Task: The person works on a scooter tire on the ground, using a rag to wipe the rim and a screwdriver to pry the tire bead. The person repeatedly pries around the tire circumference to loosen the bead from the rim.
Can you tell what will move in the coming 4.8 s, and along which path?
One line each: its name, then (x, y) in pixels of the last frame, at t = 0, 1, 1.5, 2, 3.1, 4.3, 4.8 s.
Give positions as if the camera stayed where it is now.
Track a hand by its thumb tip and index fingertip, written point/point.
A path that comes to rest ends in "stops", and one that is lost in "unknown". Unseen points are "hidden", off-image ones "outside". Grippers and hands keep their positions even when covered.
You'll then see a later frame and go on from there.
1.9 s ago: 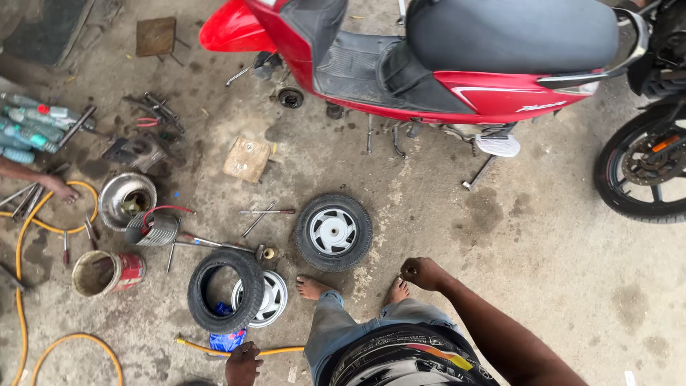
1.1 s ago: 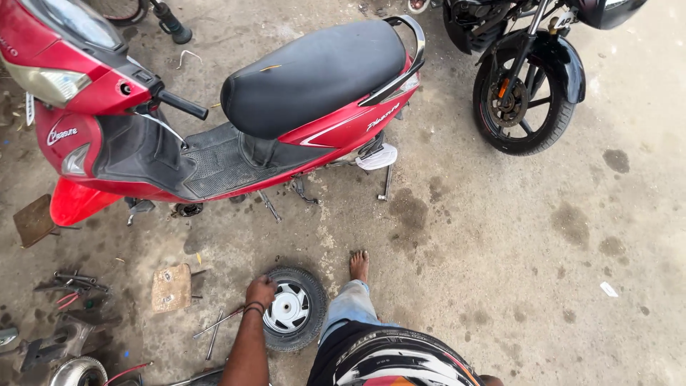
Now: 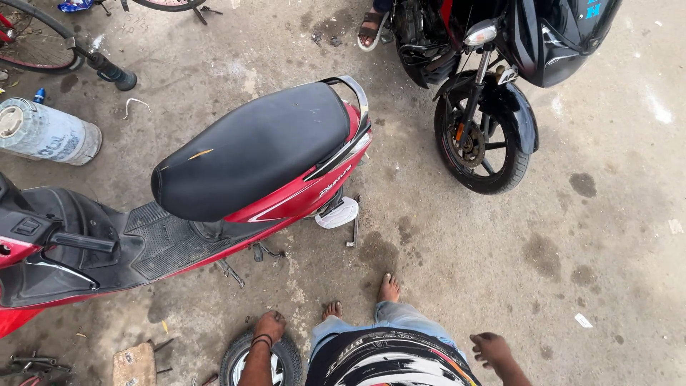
left hand: (288, 315)/(285, 315) (405, 162)/(403, 163) outside outside outside outside outside
right hand: (467, 331)/(468, 336) (509, 303)/(508, 312) (507, 251)/(504, 258) (572, 224)/(567, 232) (370, 232)/(374, 231) (160, 292)/(170, 290) outside

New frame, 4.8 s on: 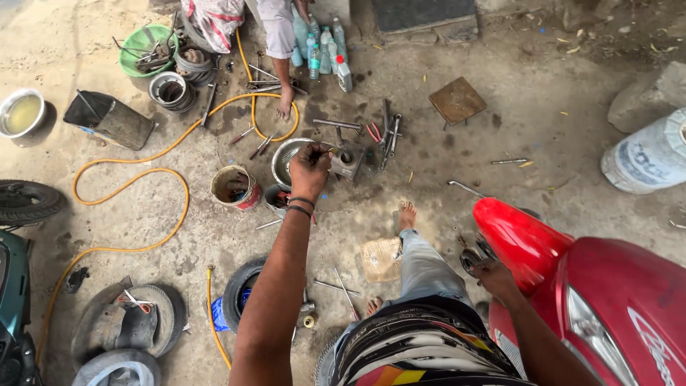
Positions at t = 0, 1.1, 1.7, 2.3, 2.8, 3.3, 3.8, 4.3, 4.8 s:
small gold coin: (330, 151) outside outside hidden hidden hidden hidden hidden hidden
left hand: (328, 155)/(326, 152) outside outside (284, 14)/outside (257, 232)/(257, 239) (413, 277)/(414, 283) (322, 302)/(321, 307) (335, 328)/(337, 335) (434, 293)/(440, 297)
right hand: (468, 268)/(470, 269) (443, 174)/(448, 179) (410, 147)/(412, 154) (423, 158)/(425, 166) (424, 116)/(427, 122) (353, 75)/(355, 77) (324, 157)/(329, 156) (294, 163)/(303, 160) (267, 195)/(270, 191)

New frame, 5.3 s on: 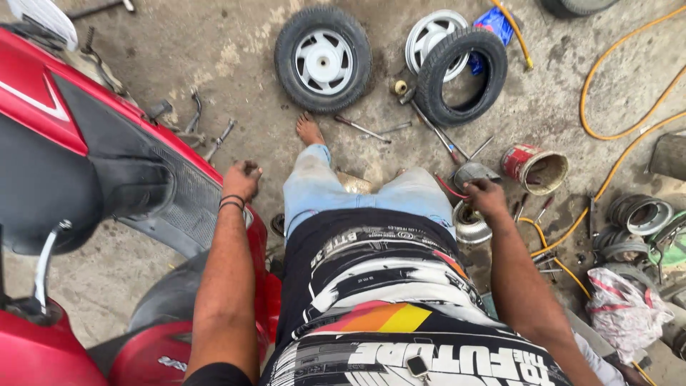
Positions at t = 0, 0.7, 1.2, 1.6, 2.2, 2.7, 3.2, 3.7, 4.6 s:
small yellowish squeeze bottle: (401, 87) (401, 87) (401, 87) (401, 87) (401, 87) (401, 87) (401, 87) (401, 87) (404, 55)
left hand: (261, 168)/(256, 164) (223, 163)/(222, 163) (192, 99)/(196, 99) outside unknown
right hand: (467, 184)/(468, 185) (408, 105)/(415, 105) (427, 166)/(432, 170) (421, 146)/(424, 148) (434, 140)/(436, 146) (457, 78)/(457, 86) (429, 108)/(425, 117) (371, 132)/(372, 139) (397, 58)/(410, 55)

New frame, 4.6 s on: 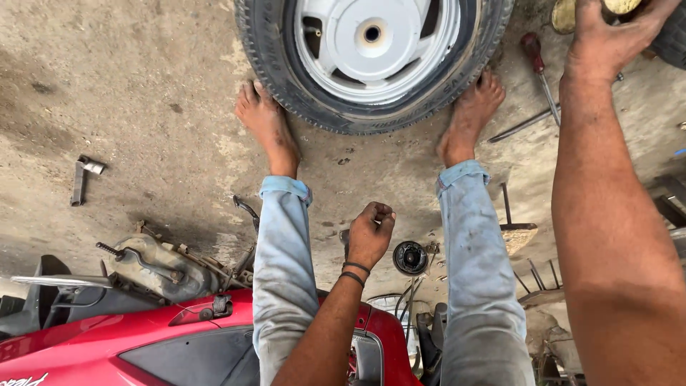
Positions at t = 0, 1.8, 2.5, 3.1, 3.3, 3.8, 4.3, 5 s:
small yellowish squeeze bottle: (620, 6) hidden (465, 78) (421, 128) (409, 133) (377, 145) (321, 147) (288, 84)
left hand: (391, 214)/(387, 212) (376, 190)/(379, 188) (381, 193)/(384, 191) (378, 200)/(378, 199) (376, 202)/(375, 201) (386, 229)/(379, 219) (386, 231)/(378, 226) (379, 219)/(370, 211)

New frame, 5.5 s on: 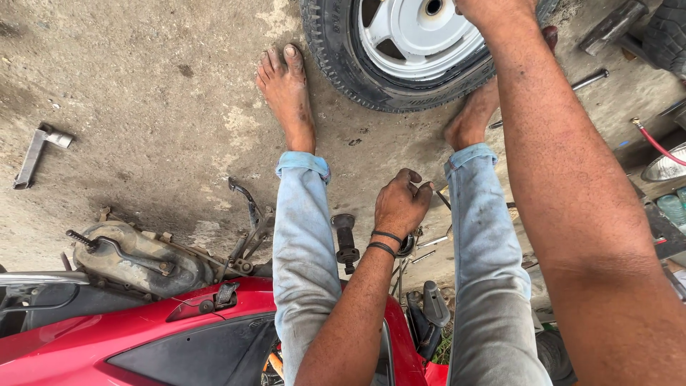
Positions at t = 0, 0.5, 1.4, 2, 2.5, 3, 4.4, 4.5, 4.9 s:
small yellowish squeeze bottle: (383, 33) (391, 24) (543, 58) (564, 29) (584, 2) stops
left hand: (430, 189)/(416, 183) (432, 190)/(419, 185) (436, 188)/(422, 184) (437, 185)/(423, 181) (434, 198)/(420, 187) (431, 209)/(418, 202) (437, 207)/(419, 195) stops

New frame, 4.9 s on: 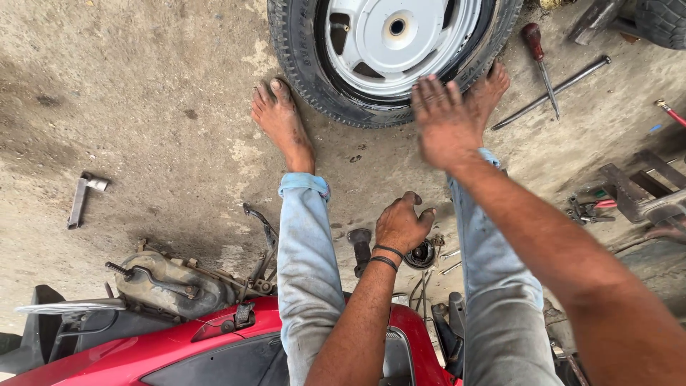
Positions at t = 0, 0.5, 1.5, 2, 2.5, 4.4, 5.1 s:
right hand: (425, 132)/(413, 81) (383, 151)/(399, 99) (433, 67)/(483, 8) (474, 75)/(472, 21) unknown

